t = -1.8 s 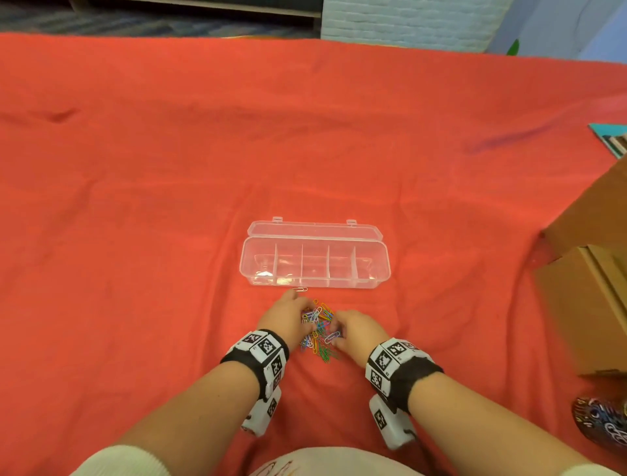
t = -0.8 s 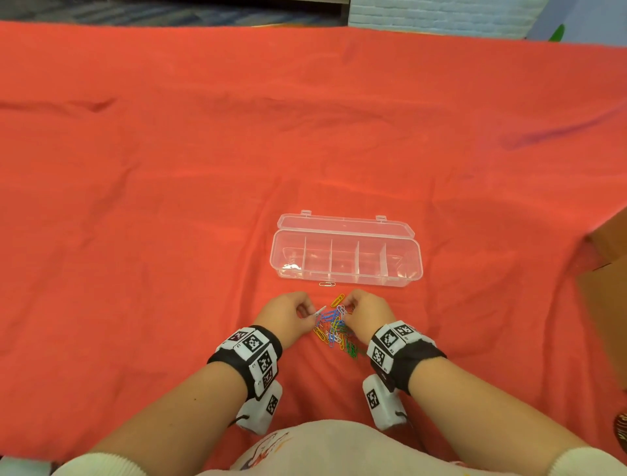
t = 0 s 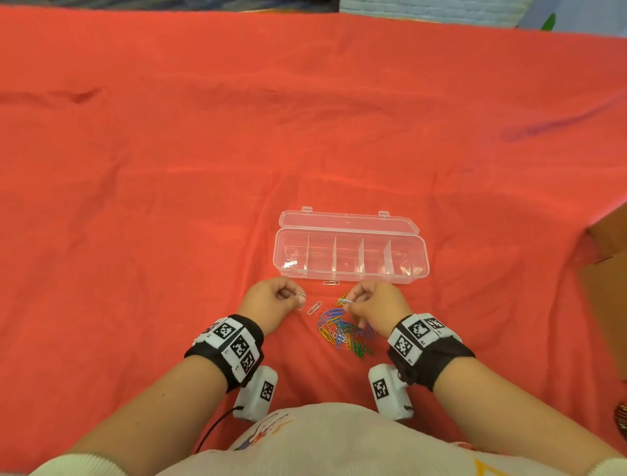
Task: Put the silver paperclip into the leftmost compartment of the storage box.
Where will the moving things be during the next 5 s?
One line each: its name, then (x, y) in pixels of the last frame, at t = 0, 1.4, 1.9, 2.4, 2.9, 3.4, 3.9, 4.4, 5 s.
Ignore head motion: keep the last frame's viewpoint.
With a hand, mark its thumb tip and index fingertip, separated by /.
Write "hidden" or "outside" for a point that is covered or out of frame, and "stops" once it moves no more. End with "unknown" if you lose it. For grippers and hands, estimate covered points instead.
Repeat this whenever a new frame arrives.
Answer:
silver paperclip: (300, 294) (288, 261) (288, 261) (288, 261) (288, 261) (288, 261) hidden hidden hidden
silver paperclip: (346, 300) (308, 252) hidden hidden hidden hidden hidden hidden hidden
silver paperclip: (315, 308) (315, 308) (315, 308) (318, 311) (316, 317) (296, 279) (285, 254) (298, 265) hidden
silver paperclip: hidden hidden hidden (336, 298) (341, 312) (317, 282) (300, 253) hidden hidden
left hand: (303, 300)/(305, 297) (282, 249)/(289, 239) (310, 300)/(315, 295) (315, 313)/(313, 309) (308, 321)/(310, 317) (288, 285)/(298, 280) (283, 249)/(285, 245) (292, 267)/(293, 260) (326, 340)/(328, 327)
right hand: (345, 307)/(348, 304) (310, 247)/(306, 252) (347, 295)/(333, 288) (343, 301)/(343, 295) (346, 315)/(348, 311) (321, 283)/(324, 281) (309, 253)/(306, 252) (326, 259)/(317, 258) (339, 344)/(344, 333)

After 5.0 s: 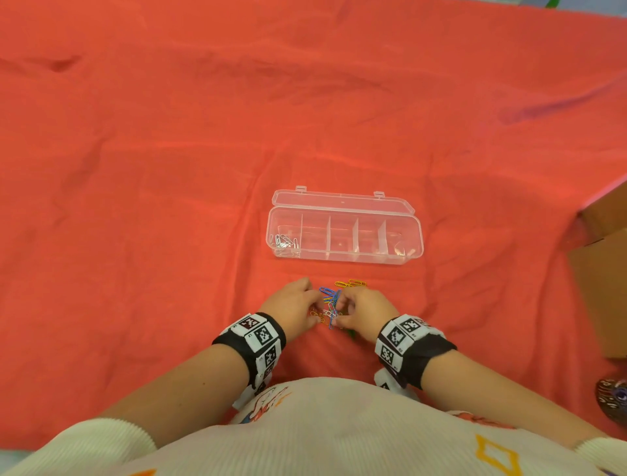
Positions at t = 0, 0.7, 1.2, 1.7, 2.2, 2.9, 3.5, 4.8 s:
silver paperclip: hidden (326, 310) (321, 313) (308, 281) (292, 245) (291, 242) hidden hidden
silver paperclip: hidden hidden (326, 312) (326, 312) (326, 312) (325, 317) (310, 247) hidden
left hand: (319, 319)/(321, 307) (320, 307)/(319, 306) (321, 315)/(320, 312) (307, 309)/(311, 306) (285, 246)/(295, 240) (281, 241)/(289, 236) (301, 335)/(292, 309) (280, 308)/(284, 306)
right hand: (332, 323)/(337, 312) (339, 319)/(336, 312) (345, 319)/(350, 318) (348, 324)/(346, 316) (329, 310)/(325, 306) (334, 319)/(333, 320) (311, 252)/(311, 245) (309, 306)/(300, 304)

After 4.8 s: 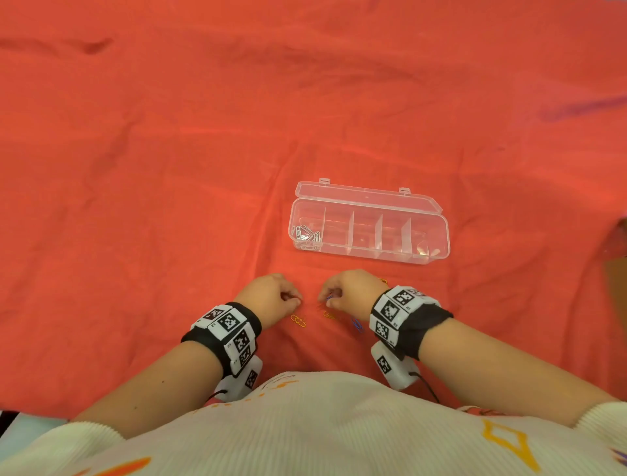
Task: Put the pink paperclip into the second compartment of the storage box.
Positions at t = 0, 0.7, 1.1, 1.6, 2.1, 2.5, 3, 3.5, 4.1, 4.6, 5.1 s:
pink paperclip: hidden hidden (374, 295) (360, 256) (354, 240) (348, 233) (340, 226) stops
pink paperclip: hidden hidden hidden hidden (332, 237) (339, 220) hidden hidden hidden hidden hidden
left hand: (299, 301)/(303, 299) (305, 322)/(306, 315) (306, 320)/(305, 312) (309, 314)/(315, 307) (324, 241)/(336, 235) (333, 219)/(340, 220) (341, 264)/(356, 262) (339, 305)/(344, 299) (376, 306)/(377, 296) (372, 309)/(372, 305) (350, 314)/(350, 310)
right hand: (328, 301)/(319, 298) (359, 310)/(359, 309) (380, 298)/(373, 291) (363, 258)/(364, 261) (359, 244)/(361, 243) (355, 237)/(350, 232) (381, 261)/(375, 258) (378, 311)/(379, 302) (394, 319)/(403, 322) (401, 310)/(401, 310) (380, 311)/(393, 318)

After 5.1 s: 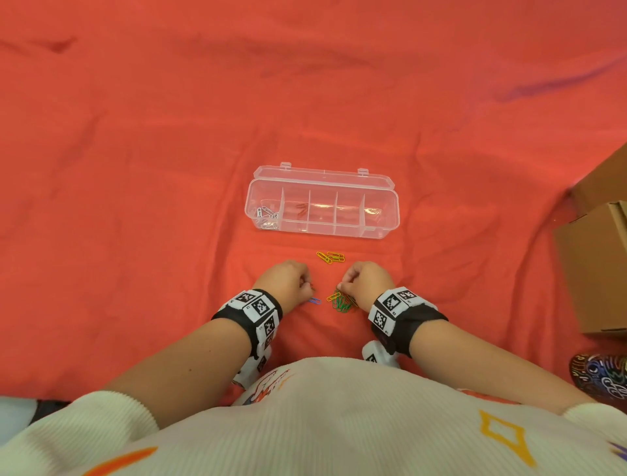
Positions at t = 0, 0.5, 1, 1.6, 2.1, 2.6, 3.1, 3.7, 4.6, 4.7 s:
pink paperclip: hidden (295, 266) (293, 204) (297, 204) (297, 204) hidden hidden hidden hidden hidden
pink paperclip: (336, 289) (319, 261) (309, 209) hidden hidden hidden hidden hidden hidden hidden
pink paperclip: hidden hidden hidden hidden hidden hidden hidden (338, 295) (314, 221) (307, 213)
left hand: (307, 286)/(308, 283) (285, 263)/(298, 259) (287, 207)/(288, 202) (295, 227)/(297, 223) (310, 292)/(313, 286) (298, 293)/(300, 290) (290, 287)/(297, 283) (290, 291)/(292, 290) (288, 216)/(288, 208) (285, 210)/(287, 203)
right hand: (338, 283)/(347, 287) (322, 264)/(321, 259) (314, 212)/(305, 205) (320, 214)/(315, 213) (349, 304)/(354, 287) (348, 287)/(351, 286) (359, 268)/(349, 265) (341, 295)/(343, 297) (315, 227)/(311, 221) (311, 214)/(307, 211)

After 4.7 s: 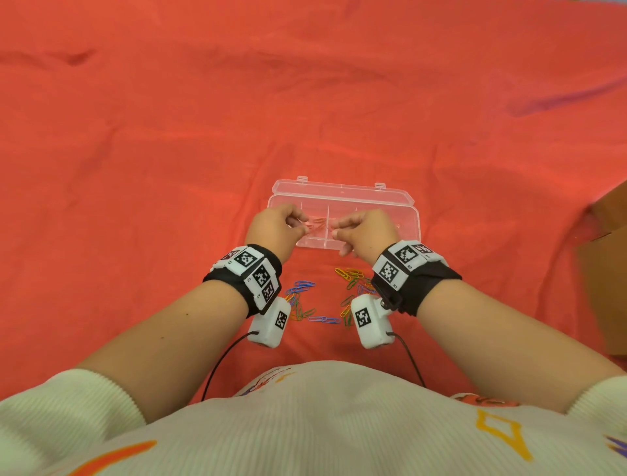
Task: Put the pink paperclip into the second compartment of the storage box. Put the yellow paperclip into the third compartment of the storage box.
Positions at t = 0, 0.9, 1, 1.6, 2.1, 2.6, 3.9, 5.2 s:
pink paperclip: hidden hidden hidden hidden (359, 284) (372, 278) (332, 233) hidden
yellow paperclip: hidden hidden (359, 275) (324, 290) (305, 286) stops
left hand: (306, 228)/(308, 221) (336, 279)/(349, 270) (340, 285)/(356, 272) (317, 291)/(317, 287) (303, 297)/(298, 291) (322, 277)/(333, 270) (317, 268)/(319, 266) (309, 296)/(303, 280)
right hand: (332, 232)/(328, 229) (379, 298)/(371, 295) (384, 318)/(382, 310) (370, 304)/(373, 301) (361, 286)/(364, 283) (373, 280)/(376, 278) (337, 233)/(334, 232) (350, 283)/(348, 276)

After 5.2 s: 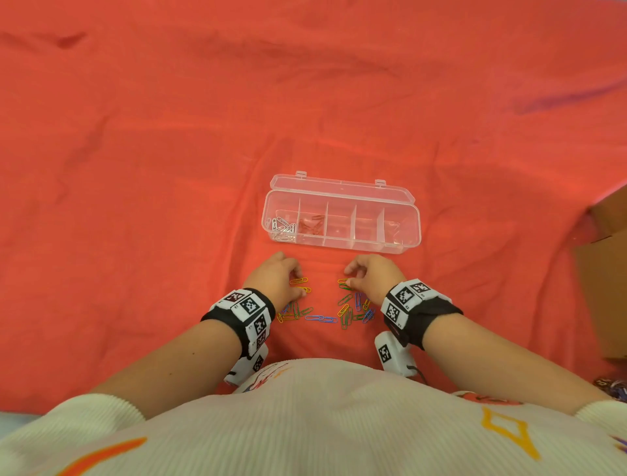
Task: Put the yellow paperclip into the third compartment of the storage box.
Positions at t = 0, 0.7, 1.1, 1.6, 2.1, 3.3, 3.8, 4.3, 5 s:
yellow paperclip: (301, 282) (306, 287) (327, 243) (339, 222) stops
yellow paperclip: (343, 284) (345, 283) (340, 249) (348, 231) (337, 235) stops
left hand: (306, 294)/(300, 278) (303, 288)/(303, 286) (323, 244)/(328, 237) (336, 217)/(339, 217) (324, 244)/(329, 240) (273, 309)/(274, 301) (281, 305)/(284, 293) (279, 308)/(279, 306) (276, 311)/(277, 304)
right hand: (348, 281)/(346, 274) (352, 283)/(344, 282) (349, 249)/(345, 249) (356, 226)/(351, 227) (353, 251)/(345, 247) (380, 302)/(369, 292) (389, 294)/(379, 289) (380, 304)/(383, 300) (377, 299)/(380, 298)

